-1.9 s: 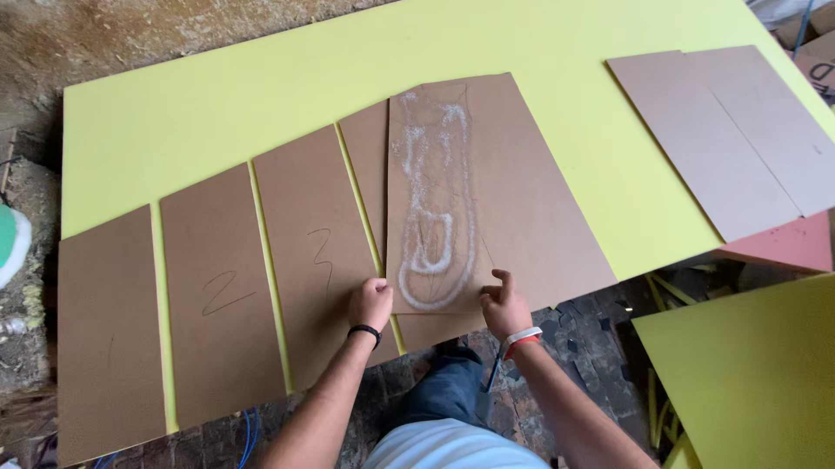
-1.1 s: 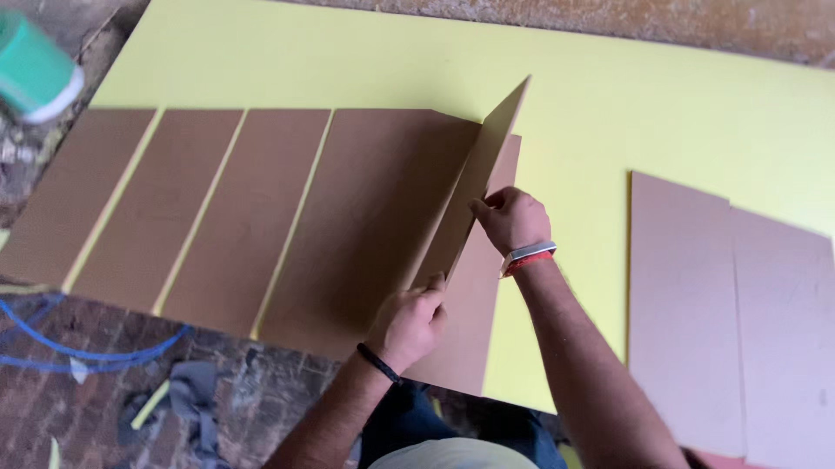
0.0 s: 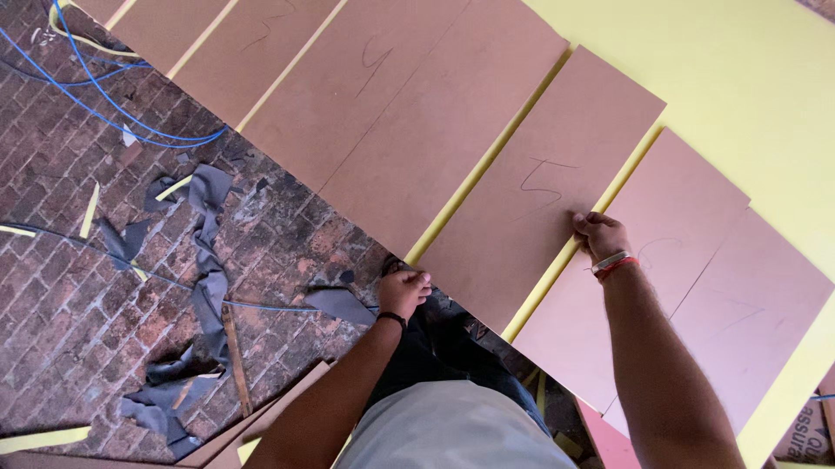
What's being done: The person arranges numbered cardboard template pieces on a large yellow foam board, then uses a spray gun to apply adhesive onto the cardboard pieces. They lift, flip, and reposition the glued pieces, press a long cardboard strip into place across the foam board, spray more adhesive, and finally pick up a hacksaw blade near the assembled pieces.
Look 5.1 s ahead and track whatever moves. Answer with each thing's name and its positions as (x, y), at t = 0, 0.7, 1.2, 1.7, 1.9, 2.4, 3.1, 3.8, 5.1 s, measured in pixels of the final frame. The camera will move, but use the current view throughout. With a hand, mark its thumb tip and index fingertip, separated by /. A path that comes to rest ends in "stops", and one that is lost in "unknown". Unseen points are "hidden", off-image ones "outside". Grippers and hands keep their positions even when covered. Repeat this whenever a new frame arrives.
cardboard panel marked 5: (541, 191) (531, 198) (523, 200) (526, 202) (527, 202) (532, 196) (531, 197) (538, 206) (523, 203)
left hand: (429, 271)/(430, 275) (420, 277)/(421, 280) (415, 279)/(416, 281) (418, 278)/(418, 281) (418, 278)/(418, 281) (424, 279)/(422, 284) (426, 276)/(426, 286) (458, 314)/(449, 312) (510, 200)/(542, 153)
right hand: (572, 211)/(572, 220) (561, 212)/(561, 219) (559, 216)/(557, 226) (560, 221)/(556, 227) (561, 225)/(560, 232) (566, 225)/(564, 238) (565, 224)/(569, 239) (564, 229)/(567, 241) (536, 211)/(559, 179)

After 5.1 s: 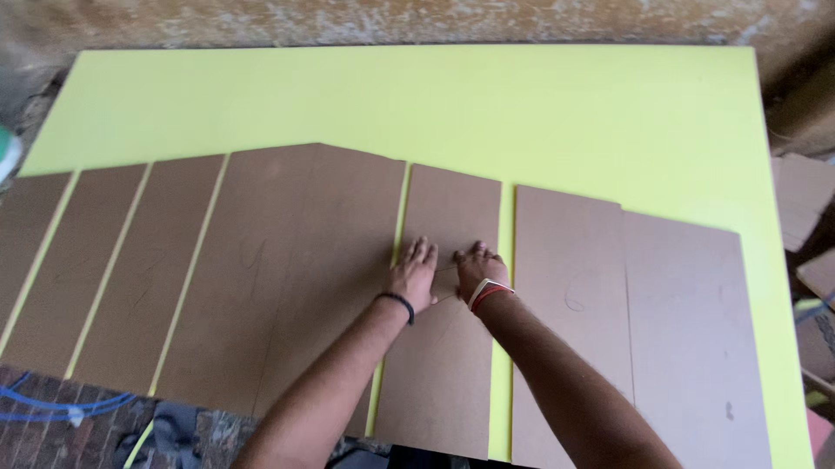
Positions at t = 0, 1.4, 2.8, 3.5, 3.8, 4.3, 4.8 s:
cardboard panel marked 7: (690, 336) (690, 336) (690, 336) (690, 336) (690, 336) (726, 385) (715, 375)
left hand: (430, 296)/(431, 243) (518, 362)/(510, 319) (507, 331)/(504, 319) (516, 332)/(502, 320) (512, 334)/(498, 318) (621, 421)/(619, 352) (620, 417)/(623, 349)
right hand: (459, 288)/(461, 251) (615, 385)/(620, 370) (593, 449)/(588, 456) (596, 450)/(591, 457) (601, 463)/outside outside outside

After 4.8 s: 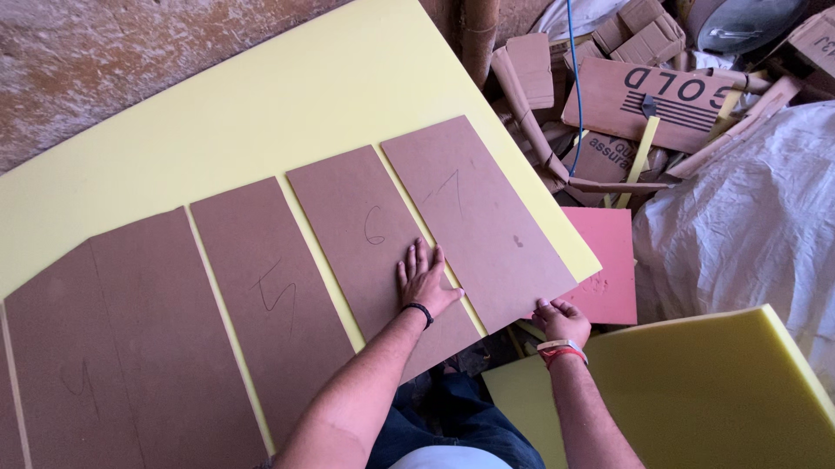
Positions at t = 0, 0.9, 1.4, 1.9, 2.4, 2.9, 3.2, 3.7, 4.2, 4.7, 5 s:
cardboard panel marked 6: (376, 251) (376, 251) (376, 251) (377, 240) (272, 278) (274, 290) stops
left hand: (461, 293)/(437, 243) (456, 287)/(436, 244) (357, 325)/(300, 304) (350, 322)/(302, 296) (237, 360)/(248, 355) outside outside outside outside outside outside
right hand: (544, 299)/(548, 300) (544, 295)/(564, 295) (418, 292)/(421, 268) (428, 253)/(435, 244) (298, 295)/(294, 295) (182, 436)/(183, 432) outside outside outside outside outside

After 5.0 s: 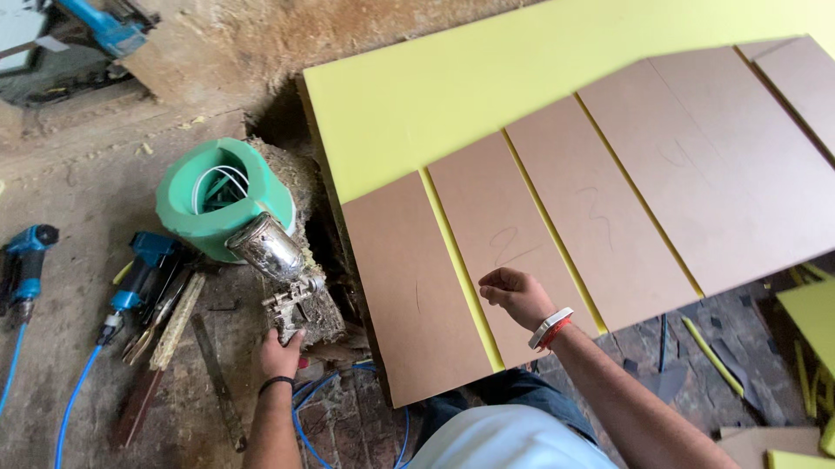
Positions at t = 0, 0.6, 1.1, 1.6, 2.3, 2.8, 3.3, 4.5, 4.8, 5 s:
metal adhesive spray gun: (287, 280) (436, 256) outside outside outside outside outside outside outside outside
blue air hose: (300, 423) (424, 461) (679, 335) (811, 299) outside outside outside outside outside outside
left hand: (307, 325)/(284, 330) (418, 327)/(408, 317) (662, 371)/(645, 375) (734, 301)/(729, 309) (818, 263)/(804, 269) outside outside outside outside outside
right hand: (484, 291)/(482, 287) (468, 320)/(469, 287) outside outside outside outside outside outside outside outside

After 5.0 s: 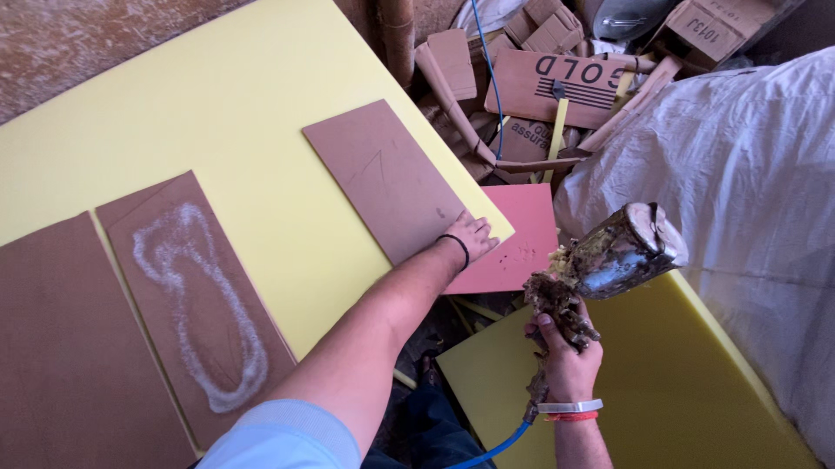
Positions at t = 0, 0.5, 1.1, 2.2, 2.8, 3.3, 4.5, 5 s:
cardboard panel marked 7: (389, 185) (325, 191) (304, 231) stops
metal adhesive spray gun: (581, 278) (493, 234) (318, 174) (338, 245) (361, 222) (336, 316) outside outside
blue air hose: (496, 449) (459, 421) (360, 389) (326, 426) (333, 418) outside outside outside
left hand: (474, 255)/(497, 240) (376, 279)/(376, 283) (312, 428)/(314, 413) (274, 429)/(265, 428) (277, 418)/(268, 416) outside outside outside
right hand: (544, 318)/(561, 293) (474, 279)/(480, 255) (330, 221)/(338, 192) (359, 286)/(374, 251) (381, 268)/(389, 245) (369, 337)/(375, 310) outside outside

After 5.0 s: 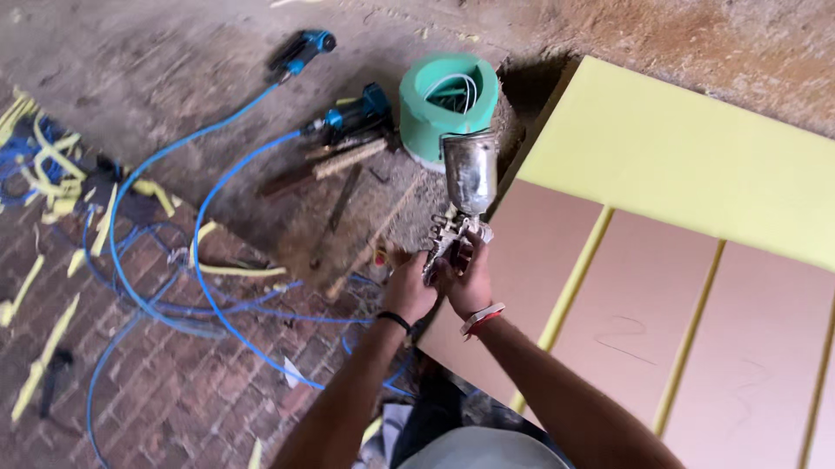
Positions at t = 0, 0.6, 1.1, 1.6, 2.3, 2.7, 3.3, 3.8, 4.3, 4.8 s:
metal adhesive spray gun: (462, 211) (439, 209) (430, 210) (444, 204) hidden hidden hidden hidden hidden hidden
blue air hose: (359, 358) (390, 329) stops
left hand: (429, 277)/(429, 252) (404, 253)/(406, 244) (391, 257)/(383, 237) (492, 344)/(507, 335) outside outside outside outside outside outside
right hand: (438, 260)/(466, 230) (499, 328)/(503, 320) (546, 402)/(551, 395) outside outside outside outside outside outside outside

